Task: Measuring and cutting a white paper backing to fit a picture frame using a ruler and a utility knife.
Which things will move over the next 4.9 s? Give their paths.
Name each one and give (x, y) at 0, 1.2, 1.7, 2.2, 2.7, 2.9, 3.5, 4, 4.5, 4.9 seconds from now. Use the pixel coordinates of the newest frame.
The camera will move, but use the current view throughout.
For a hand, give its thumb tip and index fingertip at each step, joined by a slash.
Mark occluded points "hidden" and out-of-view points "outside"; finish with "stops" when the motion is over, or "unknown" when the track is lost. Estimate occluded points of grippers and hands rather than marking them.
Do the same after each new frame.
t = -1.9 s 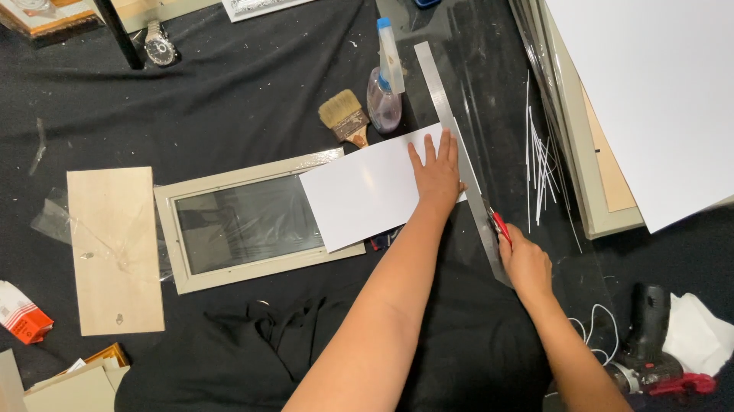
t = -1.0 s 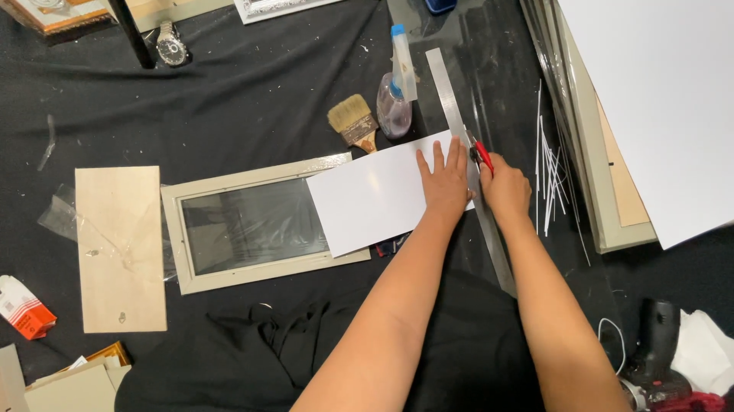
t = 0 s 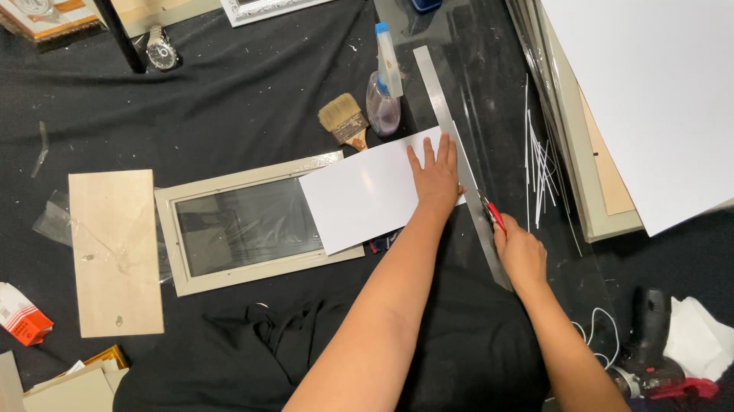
red utility knife: (497, 217) (474, 160) (491, 208) (489, 171) (469, 145) (474, 156) (501, 229) (476, 147) (467, 146) (479, 177)
right hand: (498, 228)/(500, 220) (476, 172)/(478, 167) (492, 219)/(494, 212) (487, 182)/(490, 176) (469, 156)/(473, 151) (474, 168)/(478, 162) (502, 241)/(504, 233) (475, 157)/(478, 153) (467, 158)/(471, 152) (480, 189)/(483, 181)

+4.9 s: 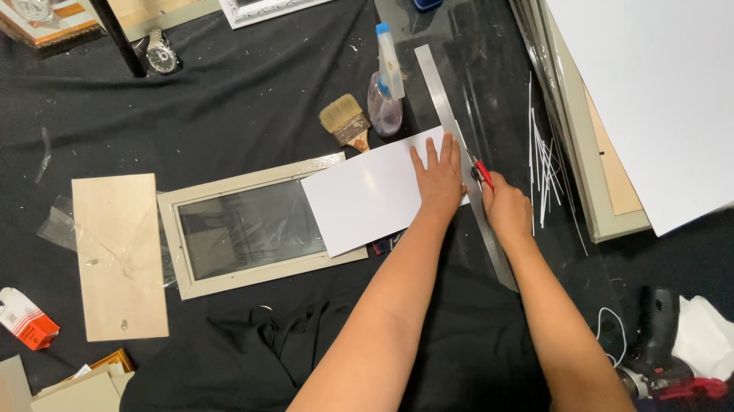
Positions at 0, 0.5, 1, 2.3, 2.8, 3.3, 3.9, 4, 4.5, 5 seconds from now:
red utility knife: (484, 175) (501, 222) (480, 144) (495, 205) (498, 168) (471, 139) (486, 178) (491, 191) (522, 191) (547, 231)
thin white paper strip: hidden hidden hidden hidden hidden hidden hidden hidden (490, 142) (502, 162)
left hand: (465, 189)/(454, 143) (465, 190)/(453, 143) (464, 189)/(450, 142) (465, 189)/(452, 142) (466, 187)/(454, 140) (468, 187)/(454, 140) (465, 188)/(453, 142) (466, 188)/(453, 142) (464, 189)/(452, 140) (417, 205)/(414, 195)
right hand: (485, 187)/(488, 179) (502, 232)/(504, 224) (477, 155)/(481, 149) (497, 215)/(497, 207) (498, 179)/(501, 171) (471, 151)/(473, 144) (488, 190)/(489, 183) (493, 202)/(494, 194) (519, 207)/(527, 191) (470, 216)/(490, 208)

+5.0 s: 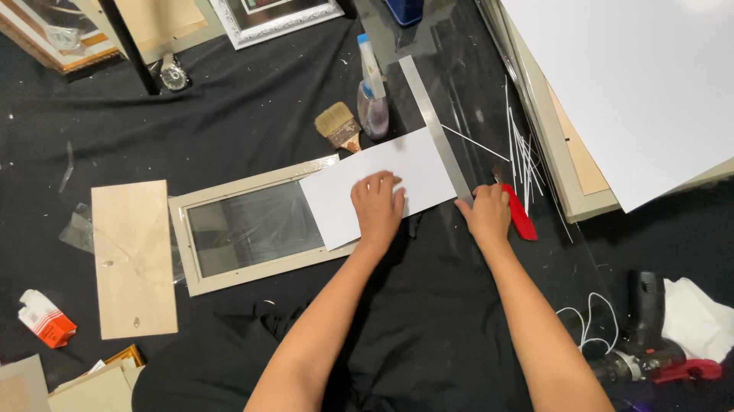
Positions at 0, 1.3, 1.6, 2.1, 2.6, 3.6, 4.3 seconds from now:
white paper backing sheet: (382, 188) (392, 201) (401, 183) (387, 218) (291, 238) (274, 234) (277, 232)
metal ruler: (452, 169) (491, 166) stops
left hand: (403, 190)/(400, 181) (427, 214)/(434, 229) (438, 230)/(433, 253) (368, 279)/(352, 260) (224, 289)/(210, 282) (220, 289)/(198, 279) (222, 286)/(202, 278)
right hand: (458, 204)/(477, 196) (506, 206)/(477, 201) (530, 217)/(506, 213) (471, 234)/(476, 221) (363, 220)/(369, 207) (345, 226)/(352, 204) (361, 229)/(359, 214)

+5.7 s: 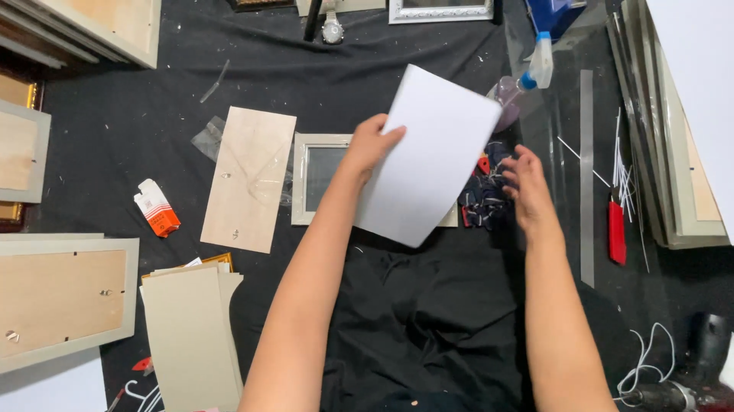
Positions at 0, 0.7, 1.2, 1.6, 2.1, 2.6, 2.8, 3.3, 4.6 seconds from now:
white paper backing sheet: (422, 154) (486, 181) (494, 169) (497, 158) (487, 159) (481, 162) (479, 164) (478, 167) (474, 172)
metal ruler: (587, 177) (587, 177) (587, 177) (588, 160) (590, 155) (580, 161) (584, 151) (555, 161) (555, 162)
left hand: (407, 132)/(400, 127) (416, 174)/(409, 173) (420, 168)/(411, 166) (528, 179)/(542, 159) (534, 185)/(543, 157) (540, 183)/(542, 150) (538, 182)/(540, 150) (534, 160)/(541, 148) (531, 164)/(540, 139)
right hand: (526, 152)/(520, 147) (550, 216)/(560, 202) (565, 191)/(578, 181) (584, 194)/(591, 186) (584, 172)/(593, 168) (578, 202)/(589, 200) (572, 185)/(588, 183) (550, 196)/(564, 187) (554, 211)/(566, 201)

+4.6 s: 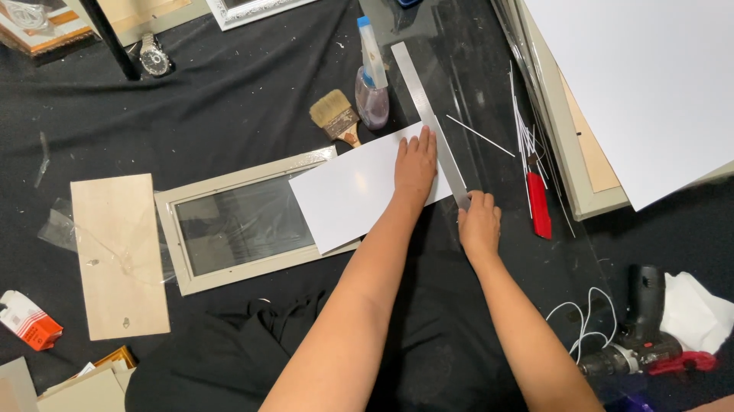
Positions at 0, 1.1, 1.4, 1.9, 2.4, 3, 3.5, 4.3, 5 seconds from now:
red utility knife: (538, 200) (538, 200) (538, 200) (538, 200) (538, 200) (538, 200) (538, 200) (538, 200) (456, 138)
left hand: (430, 162)/(432, 132) (429, 160)/(431, 133) (429, 157)/(431, 133) (440, 165)/(432, 134) (442, 178)/(430, 135) (441, 176)/(430, 134) (442, 178)/(431, 135) stops
right hand: (462, 213)/(471, 199) (462, 213)/(467, 194) (463, 213)/(467, 194) (462, 213)/(467, 195) (460, 213)/(466, 197) (460, 212)/(465, 197) (462, 211)/(466, 196) (461, 209)/(466, 195) (456, 151)/(459, 137)

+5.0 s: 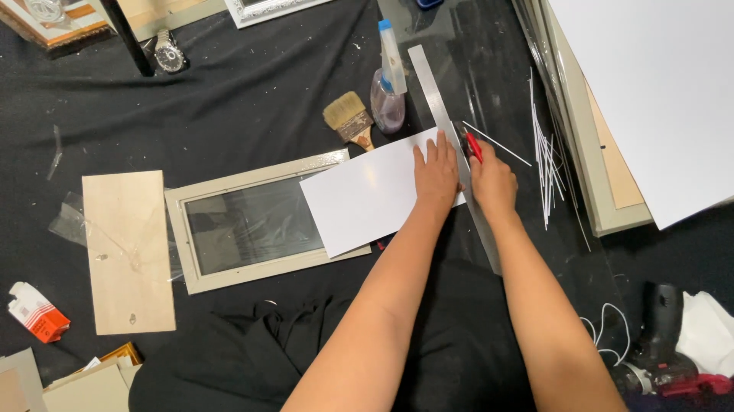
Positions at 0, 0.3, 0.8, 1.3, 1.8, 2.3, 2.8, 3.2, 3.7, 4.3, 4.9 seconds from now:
red utility knife: (474, 147) (461, 139) (468, 159) (483, 197) (494, 221) (481, 168) (463, 142) (466, 159) (479, 189) (496, 226) (465, 142)
left hand: (462, 187)/(447, 144) (455, 169)/(448, 144) (459, 182)/(447, 143) (456, 184)/(446, 142) (459, 185)/(446, 143) (460, 186)/(447, 143) (457, 173)/(447, 141) (454, 176)/(446, 143) (458, 186)/(445, 143) (457, 187)/(446, 143) (456, 174)/(446, 143)
right hand: (473, 160)/(477, 146) (465, 154)/(467, 138) (472, 174)/(473, 160) (486, 209)/(487, 193) (498, 234)/(497, 218) (478, 179)/(481, 164) (466, 156)/(468, 141) (471, 175)/(471, 160) (481, 201)/(482, 184) (499, 241)/(497, 224) (466, 153)/(468, 139)

